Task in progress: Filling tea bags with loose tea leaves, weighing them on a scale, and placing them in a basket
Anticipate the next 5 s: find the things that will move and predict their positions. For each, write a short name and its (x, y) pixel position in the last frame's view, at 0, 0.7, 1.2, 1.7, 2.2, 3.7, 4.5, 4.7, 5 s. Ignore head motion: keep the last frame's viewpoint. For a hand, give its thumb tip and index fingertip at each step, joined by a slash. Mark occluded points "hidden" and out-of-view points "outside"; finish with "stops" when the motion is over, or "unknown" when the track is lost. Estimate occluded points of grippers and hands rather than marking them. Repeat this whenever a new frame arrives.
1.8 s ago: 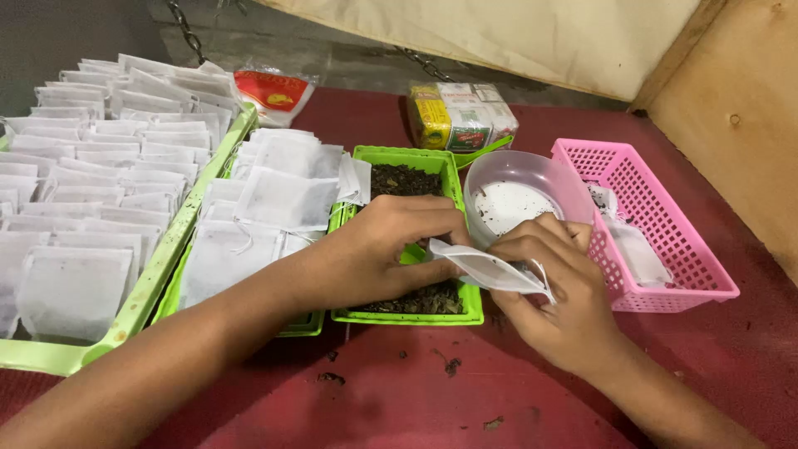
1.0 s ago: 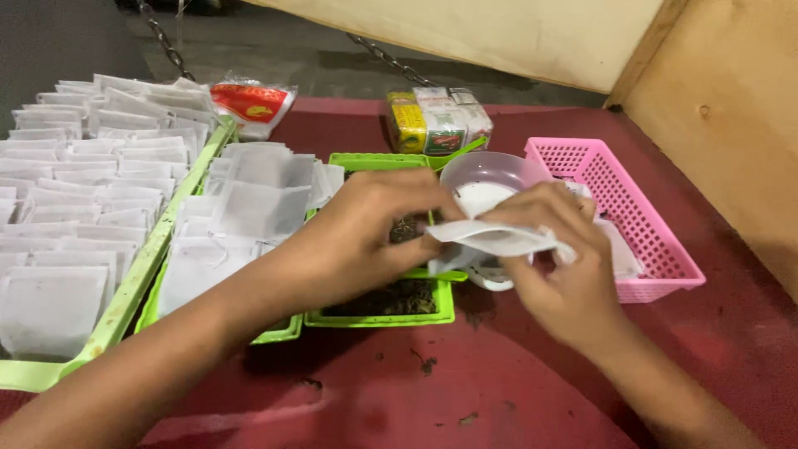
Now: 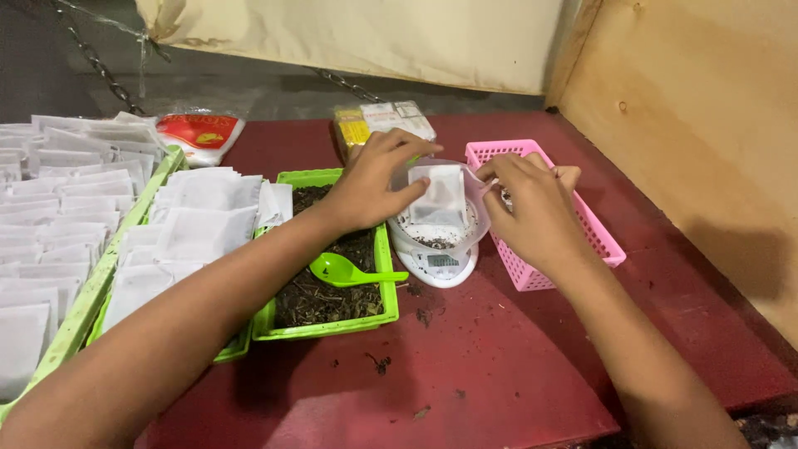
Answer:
left hand: (425, 185)/(439, 152) (410, 170)/(425, 158) (413, 170)/(420, 172) (412, 172)/(416, 179) stops
right hand: (490, 198)/(477, 186) (514, 196)/(496, 185) (517, 197)/(495, 184) (518, 195)/(493, 182) (515, 199)/(496, 184) (517, 208)/(500, 188) (517, 198)/(500, 194) stops

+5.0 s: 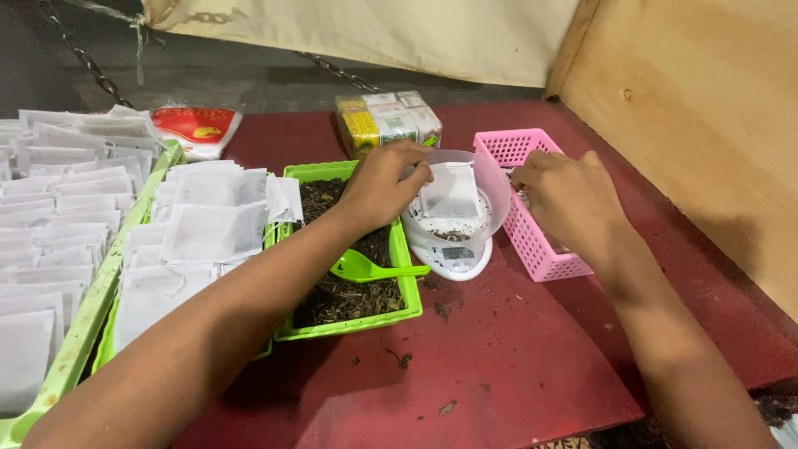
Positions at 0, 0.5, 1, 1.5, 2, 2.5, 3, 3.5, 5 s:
left hand: (427, 165)/(431, 175) (427, 165)/(430, 176) (427, 164)/(430, 165) (425, 165)/(431, 153) stops
right hand: (536, 189)/(519, 190) (538, 183)/(524, 177) (527, 188)/(526, 183) (527, 183)/(522, 163) (543, 169)/(532, 126) (548, 168)/(536, 160) stops

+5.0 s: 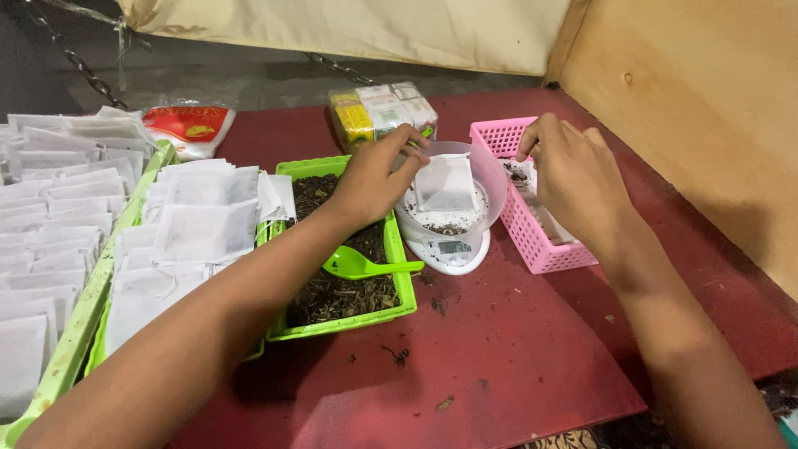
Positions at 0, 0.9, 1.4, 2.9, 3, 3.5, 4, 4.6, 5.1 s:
white filled tea bag: (445, 182) (445, 182) (445, 182) (447, 184) (449, 184) (450, 192) (325, 170) (166, 248) (185, 275)
left hand: (416, 156)/(429, 145) (417, 156)/(428, 145) (417, 157)/(429, 145) (433, 185)/(441, 159) (431, 191)/(443, 158) (441, 176)/(437, 164) (304, 159)/(308, 140) (140, 254)/(157, 183) (194, 270)/(195, 243)
right hand: (543, 158)/(529, 151) (540, 156)/(534, 145) (538, 162)/(533, 147) (543, 165)/(530, 150) (542, 164)/(532, 151) (527, 173)/(519, 159) (513, 170)/(512, 156) (508, 177)/(504, 148) (513, 164)/(508, 134)

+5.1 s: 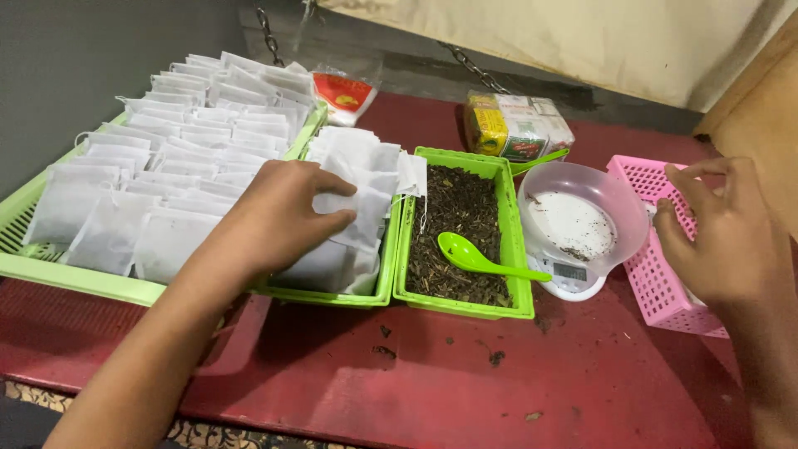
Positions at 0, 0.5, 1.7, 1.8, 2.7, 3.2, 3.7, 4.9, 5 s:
white filled tea bag: (349, 215) (361, 229) (347, 220) stops
white drawstring tea bag: hidden hidden (698, 278) (702, 275) (683, 166) (528, 245) (512, 255) (525, 234) (529, 234)
left hand: (351, 214)/(352, 191) (356, 237)/(369, 219) (642, 241)/(641, 228) (683, 231)/(671, 228) (640, 177)/(718, 116) (511, 232)/(514, 223) (478, 229)/(518, 214) (525, 254)/(513, 253) (516, 252)/(520, 246)
right hand: (668, 203)/(672, 172) (645, 214)/(642, 186) (675, 273)/(675, 249) (684, 275)/(675, 259) (733, 194)/(746, 135) (582, 235)/(587, 229) (554, 259)/(564, 256) (551, 262)/(546, 237) (553, 255)/(548, 247)

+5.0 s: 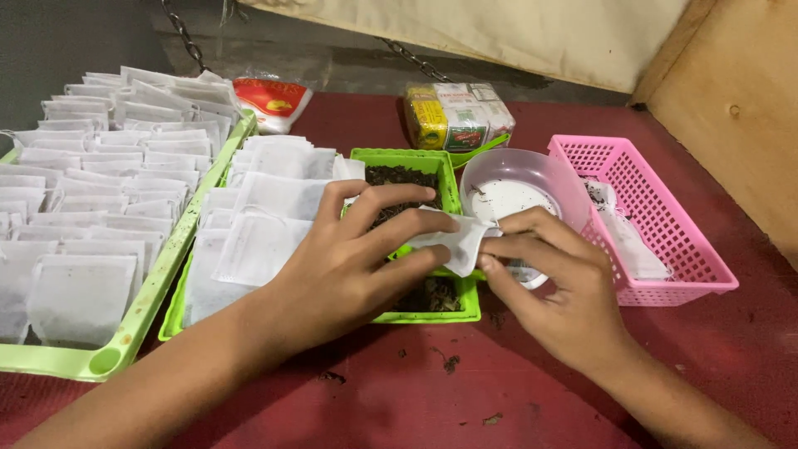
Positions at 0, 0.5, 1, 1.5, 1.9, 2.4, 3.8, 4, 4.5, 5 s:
white drawstring tea bag: (451, 239) (458, 217) (455, 205) (451, 201) (456, 198) (447, 202) (425, 237) (426, 255) (422, 267) (421, 252)
left hand: (435, 264)/(439, 255) (451, 275)/(430, 252) (426, 257)/(454, 194) (413, 238)/(443, 181) (405, 233)/(446, 191) (400, 233)/(440, 189) (410, 262)/(418, 153) (438, 307)/(462, 199) (417, 316)/(450, 222) (420, 276)/(432, 227)
right hand: (482, 256)/(476, 248) (491, 248)/(492, 250) (462, 261)/(468, 241) (496, 241)/(484, 229) (484, 245)/(467, 211) (488, 249)/(466, 225) (481, 254)/(473, 234) (466, 264)/(456, 252) (462, 272)/(454, 267) (494, 256)/(490, 247)

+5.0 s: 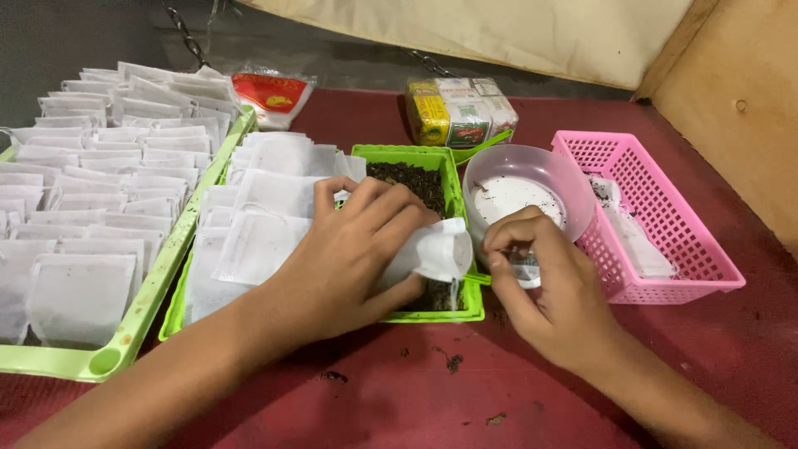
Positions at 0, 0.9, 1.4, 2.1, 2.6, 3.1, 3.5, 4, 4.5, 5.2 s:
white drawstring tea bag: (424, 252) (379, 192) (363, 187) (367, 203) (363, 208) (375, 226) stops
green plastic spoon: (473, 277) (429, 245) (421, 233) (410, 217) (430, 233) (439, 215) (438, 207) stops
left hand: (423, 277)/(436, 227) (385, 223)/(392, 142) (377, 220)/(380, 133) (370, 231)/(379, 169) (373, 242)/(380, 149) (384, 262)/(393, 172) (383, 259)/(385, 176) (388, 259)/(378, 177) stops
right hand: (498, 256)/(494, 246) (480, 268)/(461, 258) (442, 196)/(457, 205) (445, 199)/(436, 200) (460, 203)/(455, 206) (469, 174)/(470, 182) (480, 165)/(475, 174) (485, 160)/(485, 169) stops

